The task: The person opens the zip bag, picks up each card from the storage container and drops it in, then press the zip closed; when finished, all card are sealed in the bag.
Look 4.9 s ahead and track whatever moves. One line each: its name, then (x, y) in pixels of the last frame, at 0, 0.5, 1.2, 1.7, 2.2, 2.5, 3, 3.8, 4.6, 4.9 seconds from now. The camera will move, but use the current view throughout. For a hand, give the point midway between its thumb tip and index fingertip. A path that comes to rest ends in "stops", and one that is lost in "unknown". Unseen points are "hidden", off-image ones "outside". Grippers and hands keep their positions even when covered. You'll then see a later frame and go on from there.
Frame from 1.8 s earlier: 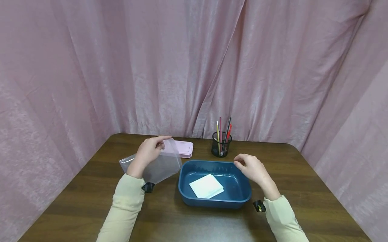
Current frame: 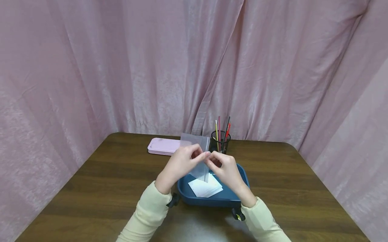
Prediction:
clear plastic zip bag: (194, 156) (196, 154) (190, 159) (191, 167) (190, 166) (191, 165) (192, 160) (197, 155) (191, 167) (192, 163)
left hand: (203, 156) (204, 160) (200, 161) (201, 162) (199, 161) (194, 161) (190, 159) (195, 153) (204, 156) (204, 164)
right hand: (204, 161) (201, 163) (203, 163) (206, 165) (206, 161) (211, 159) (215, 158) (200, 163) stops

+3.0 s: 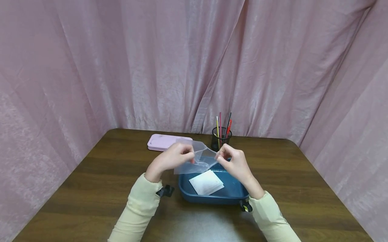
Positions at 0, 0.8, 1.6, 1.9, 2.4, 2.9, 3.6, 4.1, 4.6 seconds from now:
clear plastic zip bag: (194, 159) (199, 153) (192, 166) (194, 162) (197, 163) (193, 158) (178, 158) stops
left hand: (192, 157) (196, 151) (206, 155) (206, 163) (206, 161) (199, 156) (187, 154) (185, 155) (184, 156)
right hand: (217, 156) (202, 162) (203, 162) (203, 159) (204, 159) (205, 161) (208, 172) (202, 179) (205, 180)

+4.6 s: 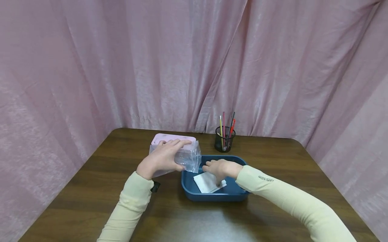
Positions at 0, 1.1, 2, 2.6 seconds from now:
white paper card: (209, 182) (212, 178) (215, 166) (219, 152)
right hand: (208, 179) (212, 178) (217, 167) (222, 156)

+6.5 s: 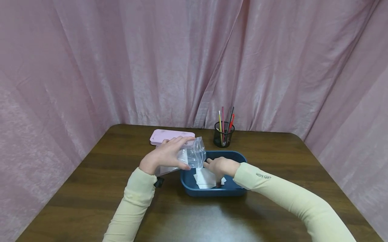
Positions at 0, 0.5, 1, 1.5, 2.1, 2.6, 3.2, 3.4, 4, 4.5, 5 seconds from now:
clear plastic zip bag: (182, 156) (181, 156) (179, 154) (177, 154) (177, 155) (176, 155) (174, 155) (174, 155) (177, 155) stops
white paper card: (209, 177) (209, 178) (209, 178) (208, 178) (209, 174) (211, 163) (212, 149) (208, 149) (199, 151) (195, 154) (193, 149)
left hand: (191, 153) (191, 154) (188, 151) (185, 152) (185, 153) (183, 150) (182, 150) (183, 151) (187, 152) (190, 154) (189, 150)
right hand: (207, 175) (207, 176) (205, 179) (204, 177) (206, 174) (210, 165) (211, 153) (209, 154) (201, 156) (197, 160) (202, 149)

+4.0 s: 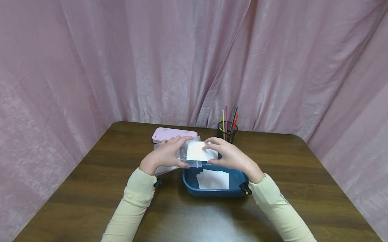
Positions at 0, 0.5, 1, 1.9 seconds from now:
white paper card: (202, 151) (198, 154) (197, 150) (190, 148)
right hand: (204, 156) (200, 160) (206, 150) (207, 145)

